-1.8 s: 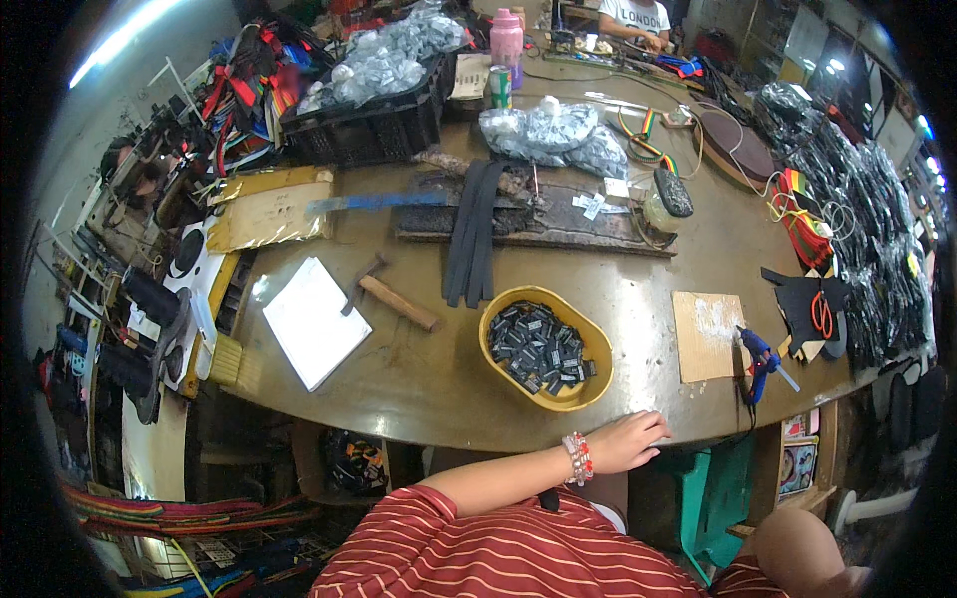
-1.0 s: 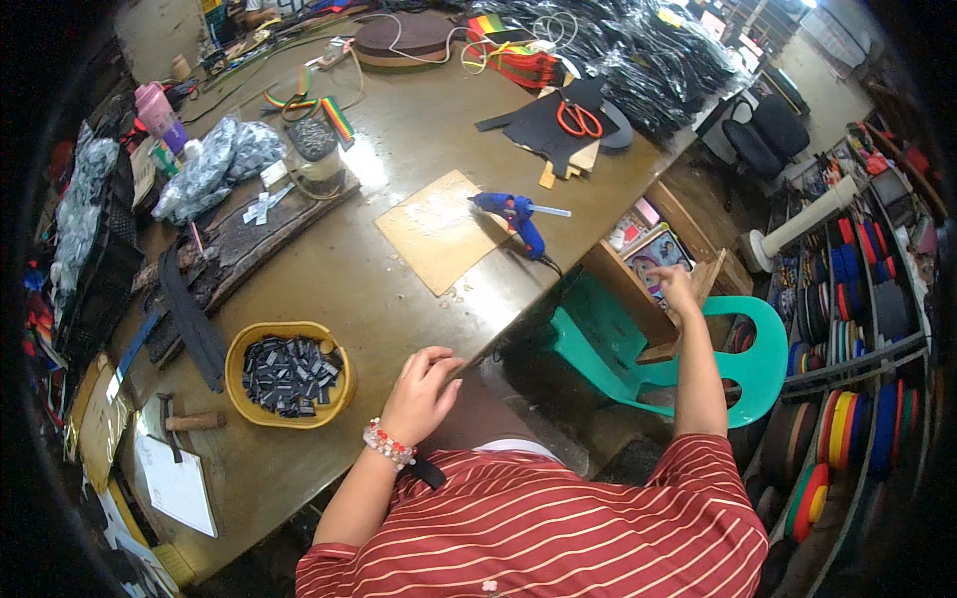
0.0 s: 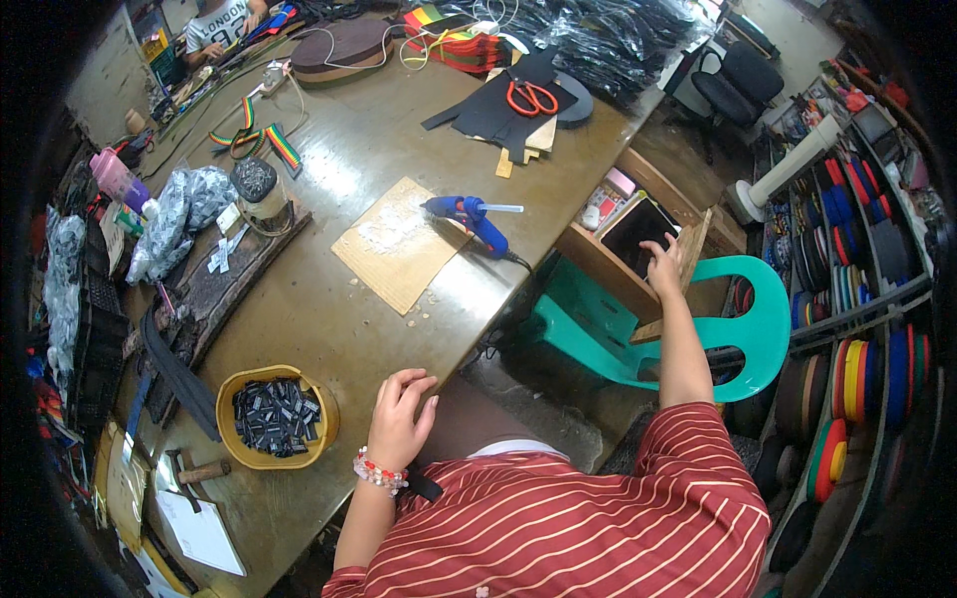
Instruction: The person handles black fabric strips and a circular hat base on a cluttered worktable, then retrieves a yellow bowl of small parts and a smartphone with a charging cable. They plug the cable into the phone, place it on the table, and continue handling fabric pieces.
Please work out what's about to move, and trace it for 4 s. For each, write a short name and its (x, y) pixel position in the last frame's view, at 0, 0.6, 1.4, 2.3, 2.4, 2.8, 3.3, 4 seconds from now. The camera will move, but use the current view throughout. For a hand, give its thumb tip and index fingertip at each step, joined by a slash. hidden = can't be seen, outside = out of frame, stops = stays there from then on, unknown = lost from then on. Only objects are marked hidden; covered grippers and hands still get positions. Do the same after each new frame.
right hand: (652, 263)/(640, 251) (639, 265)/(629, 257) (654, 247)/(654, 231) (671, 239)/(675, 218) (671, 240)/(668, 223) (655, 265)/(638, 253) (646, 257)/(635, 249) (661, 263)/(647, 247)

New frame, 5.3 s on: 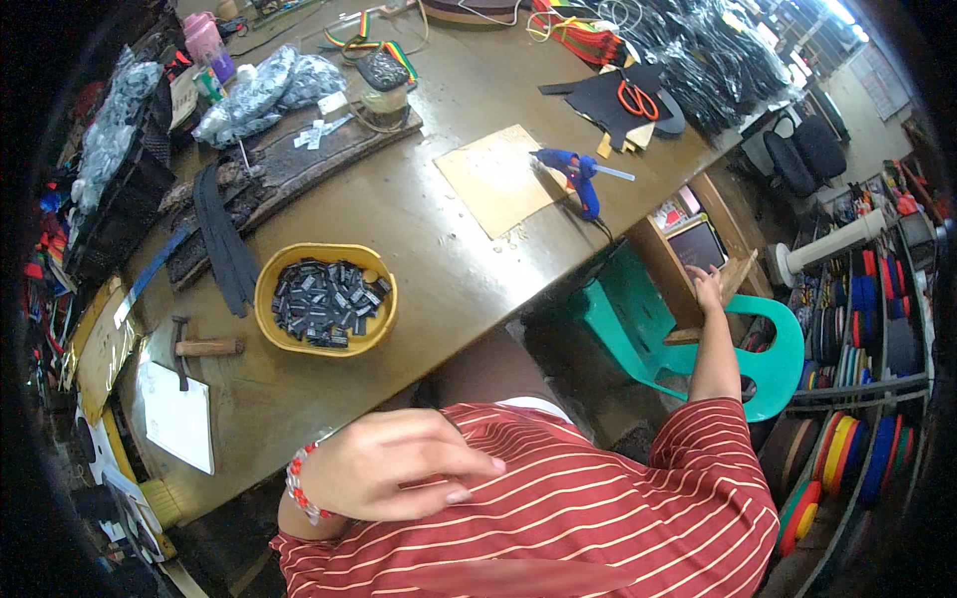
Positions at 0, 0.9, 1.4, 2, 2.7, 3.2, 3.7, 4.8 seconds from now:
wooden drawer: (691, 251) (691, 251) (691, 251) (691, 251) (691, 251) (691, 255) (686, 233) hidden
left hand: (471, 504)/(493, 464) (270, 306)/(236, 261) (351, 294)/(322, 246) (259, 394)/(228, 384) (262, 390)/(238, 377) (263, 390)/(241, 376) (271, 378)/(253, 366) unknown
right hand: (697, 283)/(690, 268) (711, 274)/(712, 272) (716, 279)/(721, 265) (719, 274)/(717, 248) (718, 274)/(717, 250) (729, 269)/(742, 275) (715, 214)/(707, 235) (411, 326)/(406, 255)

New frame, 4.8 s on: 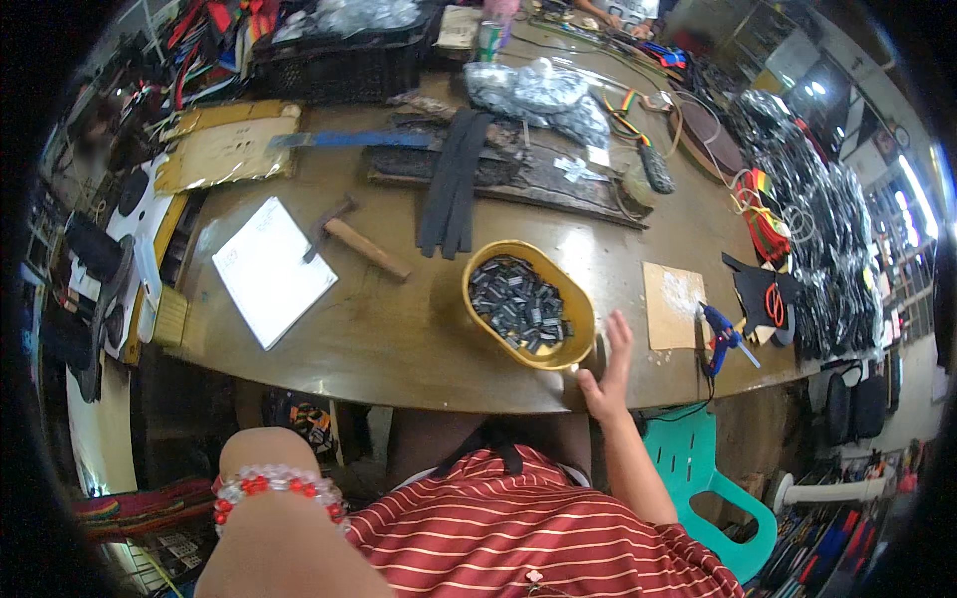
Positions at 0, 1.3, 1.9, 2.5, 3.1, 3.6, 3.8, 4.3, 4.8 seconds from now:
yellow bowl of small parts: (526, 305) (526, 305) (526, 305) (526, 305) (526, 305) (567, 284) (605, 296) (699, 224) (693, 215)
right hand: (570, 371)/(604, 319) (610, 357)/(621, 323) (599, 352)/(602, 325) (566, 370)/(586, 322) (711, 296)/(724, 269) (625, 368)/(626, 319) (641, 345)/(649, 324) (708, 250)/(720, 251) (704, 357)/(721, 354)

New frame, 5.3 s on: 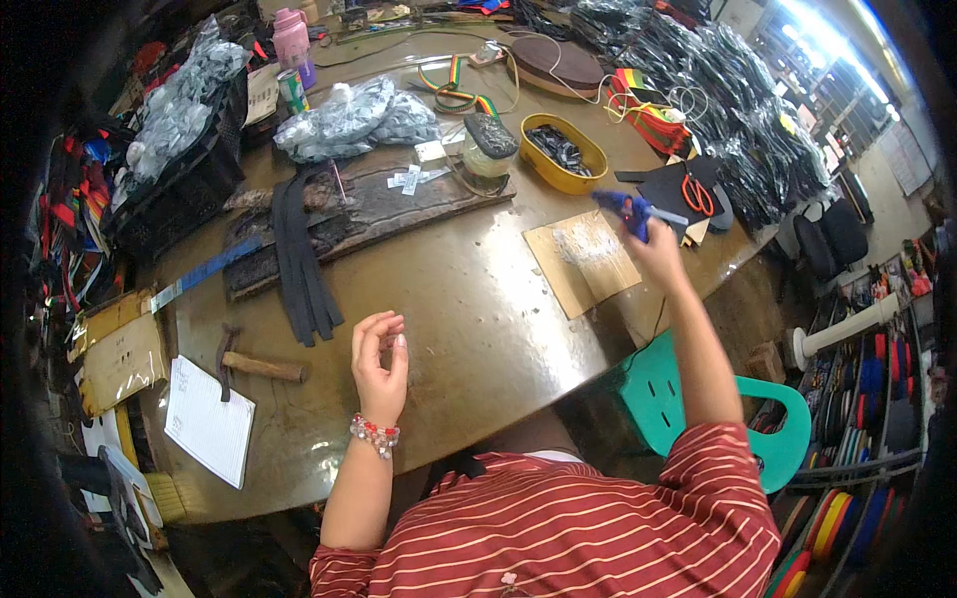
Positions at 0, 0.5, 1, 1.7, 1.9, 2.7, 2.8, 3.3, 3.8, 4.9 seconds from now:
blue glue gun: (632, 212) (617, 248) stops
orange-handled scissors: (695, 193) (695, 193) (695, 193) (691, 190) (689, 191) (726, 222) stops
black fabric piece with long thin tail: (671, 188) (671, 188) (671, 188) (671, 188) (671, 188) (674, 191) (674, 187) (675, 184) (602, 177) (420, 361)
wooden-handled hammer: (251, 365) (251, 365) (251, 365) (251, 365) (251, 365) (251, 365) (251, 365) (251, 365) (251, 365) (197, 320)
left hand: (399, 338)/(399, 322) (405, 340)/(407, 323) (411, 342)/(412, 324) (395, 343)/(396, 329) (396, 344)/(397, 334) (393, 343)/(395, 334) (394, 343)/(395, 333) (403, 341)/(404, 332) (378, 336)/(399, 325) (217, 339)/(206, 316)
right hand: (617, 235)/(630, 238) (602, 256)/(615, 251) (601, 255)/(618, 259) (697, 199)/(699, 200) (693, 198)/(699, 202) (690, 239)/(667, 199) (691, 229)/(665, 198) (678, 206)/(665, 185) (637, 268)/(620, 214) (459, 363)/(457, 321)

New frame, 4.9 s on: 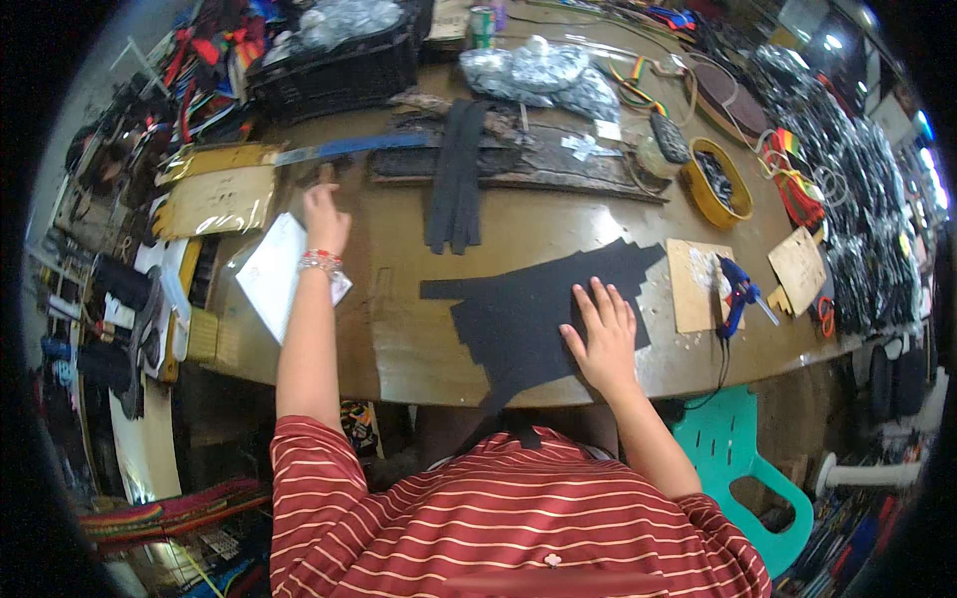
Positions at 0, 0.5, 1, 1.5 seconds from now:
black fabric piece with long thin tail: (541, 308) (555, 313) (341, 166) (537, 359)
black fabric piece with stepped edges: (516, 359) (550, 368) (546, 321) (541, 281)
left hand: (335, 214)/(332, 189) (515, 316)/(504, 274) (305, 243)/(299, 166) (511, 342)/(535, 326)
right hand: (566, 328)/(582, 289) (637, 312)/(648, 288) (581, 318)/(557, 261) (573, 298)/(572, 243)

